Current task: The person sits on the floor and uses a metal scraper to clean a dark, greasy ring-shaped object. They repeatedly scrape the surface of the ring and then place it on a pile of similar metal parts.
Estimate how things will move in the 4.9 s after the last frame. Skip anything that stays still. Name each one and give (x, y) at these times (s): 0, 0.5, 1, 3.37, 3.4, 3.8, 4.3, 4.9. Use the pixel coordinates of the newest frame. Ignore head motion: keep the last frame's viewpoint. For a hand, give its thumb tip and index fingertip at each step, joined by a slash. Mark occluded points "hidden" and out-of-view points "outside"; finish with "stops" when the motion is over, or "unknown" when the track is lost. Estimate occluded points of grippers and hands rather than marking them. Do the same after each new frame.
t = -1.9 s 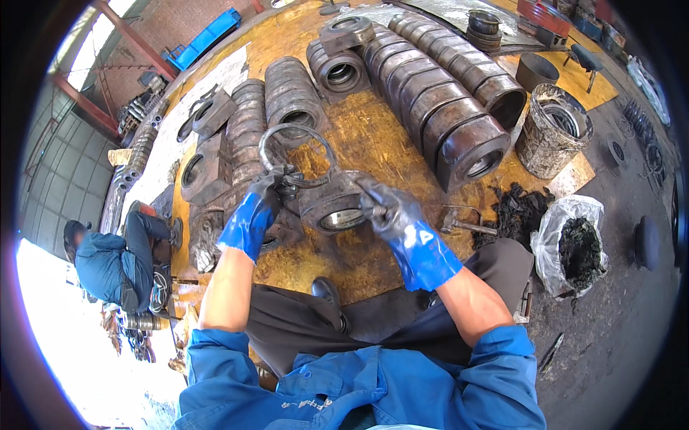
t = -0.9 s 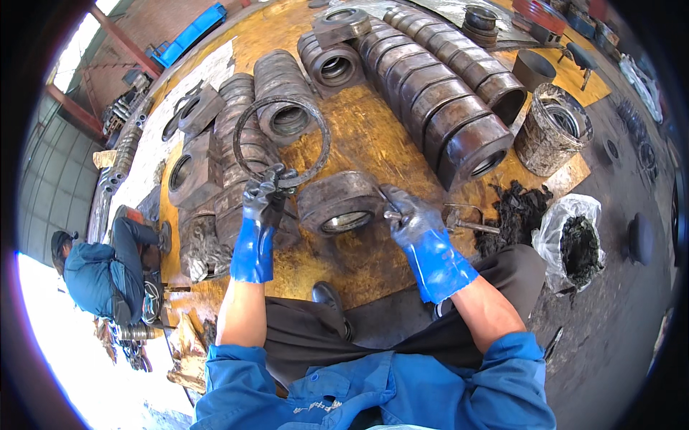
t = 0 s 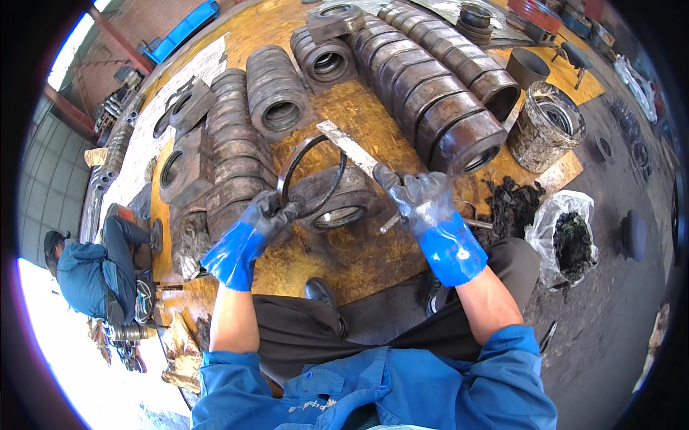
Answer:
greasy dark metal ring: (312, 175) (317, 176) (278, 134) (339, 193) (337, 193) (319, 189) (311, 195) (319, 203)
flat metal scraper with cross handle: (364, 160) (360, 174) (395, 199) (373, 197) (371, 198) (372, 203) (337, 205) (347, 204)
left hand: (296, 206)/(291, 208) (303, 202)/(294, 198) (276, 175)/(279, 168) (336, 207)/(333, 191) (335, 209)/(331, 196) (301, 197)/(297, 198) (293, 200)/(291, 199) (303, 198)/(304, 190)
right hand: (406, 192)/(385, 170) (386, 203)/(379, 182) (402, 215)/(395, 197) (395, 216)/(385, 208) (394, 218)/(383, 211) (391, 221)/(380, 206) (397, 220)/(366, 205) (401, 214)/(372, 204)

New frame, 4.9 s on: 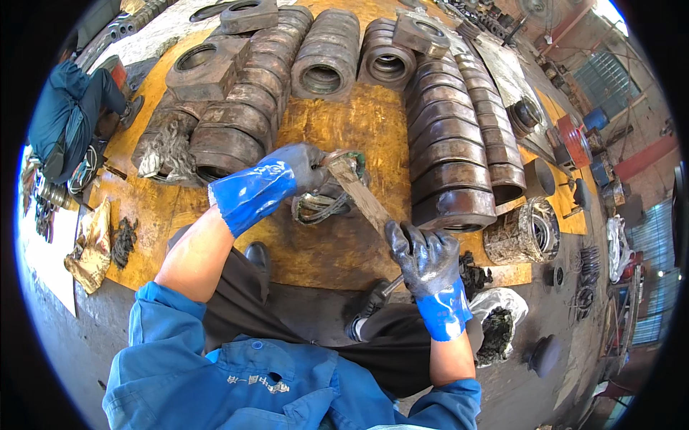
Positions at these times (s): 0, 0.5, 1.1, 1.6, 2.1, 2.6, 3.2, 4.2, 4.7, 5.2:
greasy dark metal ring: (334, 186) (328, 186) (336, 172) (336, 151) (348, 134) (351, 106) (323, 87) (320, 107) stops
flat metal scraper with cross handle: (370, 206) (380, 202) (402, 187) (387, 197) (376, 202) (383, 198) (428, 179) (476, 341) (462, 358) (468, 369)
left hand: (325, 173)/(325, 165) (328, 176)/(325, 169) (327, 164)/(318, 169) (327, 159)/(318, 166) (323, 151)/(325, 149) (314, 124)/(319, 121) (293, 112)/(298, 103) (275, 156)/(272, 142) (272, 162)/(270, 151) (270, 159)/(265, 148)
right hand: (409, 242)/(397, 222) (418, 233)/(405, 211) (419, 214)/(416, 201) (396, 213)/(390, 211) (389, 221)/(384, 222) (396, 217)/(386, 215) (443, 211)/(428, 200) (454, 354)/(458, 354) (445, 376)/(449, 371) (464, 374)/(465, 367)

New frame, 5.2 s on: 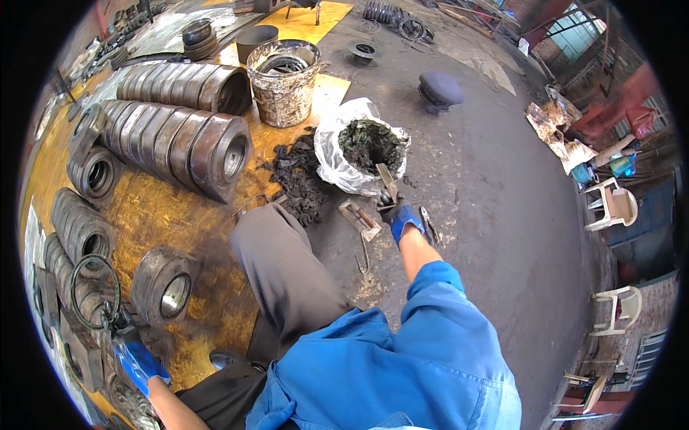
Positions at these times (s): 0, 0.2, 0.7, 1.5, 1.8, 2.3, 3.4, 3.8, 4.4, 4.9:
greasy dark metal ring: (95, 292) (90, 298) (103, 292) (116, 268) (125, 276) (120, 292) (104, 287) (92, 281) (109, 285) (121, 295)
flat metal scraper with cross handle: (389, 186) (380, 195) (376, 210) (127, 217) (115, 243) (123, 258) (154, 261) (154, 278) (141, 240) (127, 285)
left hand: (125, 345)/(121, 344) (124, 347)/(117, 345) (111, 330)/(112, 323) (125, 304)/(124, 299) (133, 302)/(133, 297) (118, 309)/(119, 303) (110, 314)/(109, 306) (104, 315)/(101, 308) (117, 315)/(115, 308) (124, 318)/(124, 311)
right hand: (394, 192)/(384, 189) (393, 208)/(381, 206) (377, 215)/(372, 219) (143, 203)/(138, 217) (126, 234)/(128, 244) (158, 252)/(136, 243) (170, 254)/(171, 259) (167, 262)/(166, 276) (152, 237)/(154, 238) (157, 264)/(135, 270)

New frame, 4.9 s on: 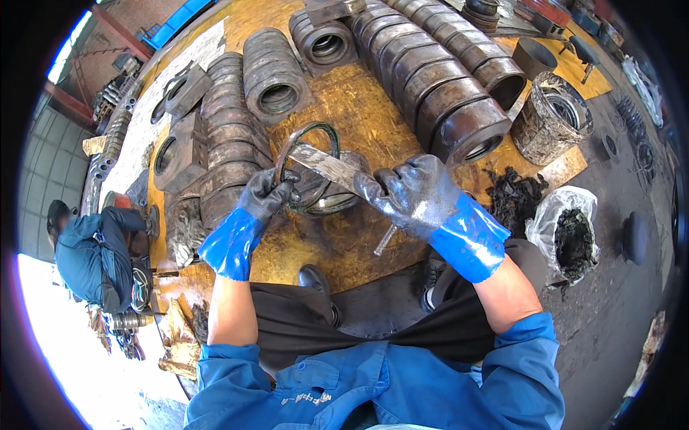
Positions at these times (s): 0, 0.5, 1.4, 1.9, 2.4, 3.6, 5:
greasy dark metal ring: (308, 166) (299, 152) (290, 129) (298, 143) (262, 110) (230, 106) (316, 149)
flat metal scraper with cross handle: (342, 174) (385, 149) (382, 143) (332, 169) (389, 135) (351, 159) (383, 135)
left hand: (290, 186)/(294, 179) (283, 182)/(286, 174) (276, 176)/(277, 165) (283, 179)/(283, 170) (255, 158)/(256, 147) (236, 160)/(237, 149) (288, 193)/(292, 182)
right hand: (396, 190)/(370, 173) (404, 167)/(399, 163) (402, 153)/(392, 157) (387, 189)/(364, 168) (430, 155)/(409, 154) (396, 168)/(372, 174) (438, 138)/(413, 150)

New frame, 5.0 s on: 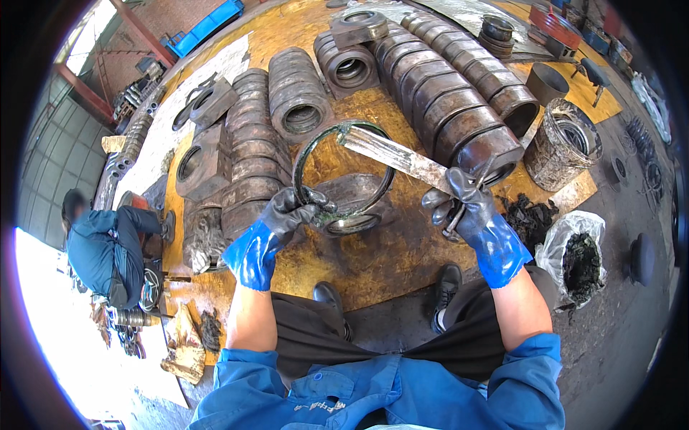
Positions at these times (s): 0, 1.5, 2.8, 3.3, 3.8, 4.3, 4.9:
greasy dark metal ring: (344, 172) (357, 183) (337, 172) (343, 174) (338, 172) (333, 169) (346, 174)
flat metal scraper with cross handle: (407, 162) (399, 170) (588, 237) (554, 287) (572, 295) (526, 326) (552, 129)
left hand: (316, 211)/(320, 201) (326, 211)/(335, 203) (289, 224)/(291, 212) (281, 233)/(278, 217) (277, 229)/(276, 217) (275, 222)/(274, 210) (333, 211)/(335, 201)
right hand: (456, 167)/(433, 178) (443, 179)/(420, 188) (593, 247)/(584, 246) (543, 306)/(546, 306) (564, 314)/(558, 311) (526, 345)/(524, 340) (576, 151)/(548, 139)

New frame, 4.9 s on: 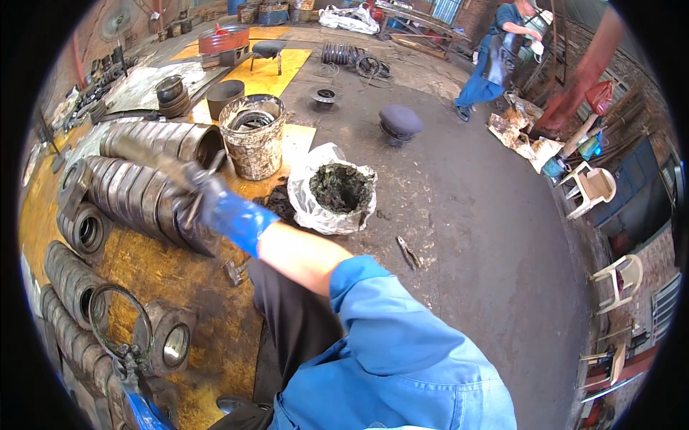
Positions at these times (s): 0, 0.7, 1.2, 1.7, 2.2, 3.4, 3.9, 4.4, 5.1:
greasy dark metal ring: (119, 325) (129, 326) (114, 320) (121, 309) (117, 296) (73, 318) (79, 316) (91, 318) (113, 320)
flat metal scraper with cross handle: (167, 167) (129, 274) (132, 288) (129, 290) (126, 299) (130, 309) (132, 289) (129, 278) (115, 291)
left hand: (137, 355)/(133, 347) (143, 357)/(142, 350) (134, 355)/(130, 346) (137, 350)/(128, 339) (126, 324)/(118, 318) (91, 345)/(88, 336) (98, 349)/(96, 342) (107, 354)/(108, 348) (120, 352)/(121, 349)
right hand: (192, 158)/(172, 174) (140, 262)/(143, 275) (145, 268)/(151, 286) (143, 277)/(144, 292) (143, 295)/(144, 309) (146, 290)/(144, 310) (141, 272)/(141, 292) (142, 271)/(144, 278) (145, 295)/(127, 285)

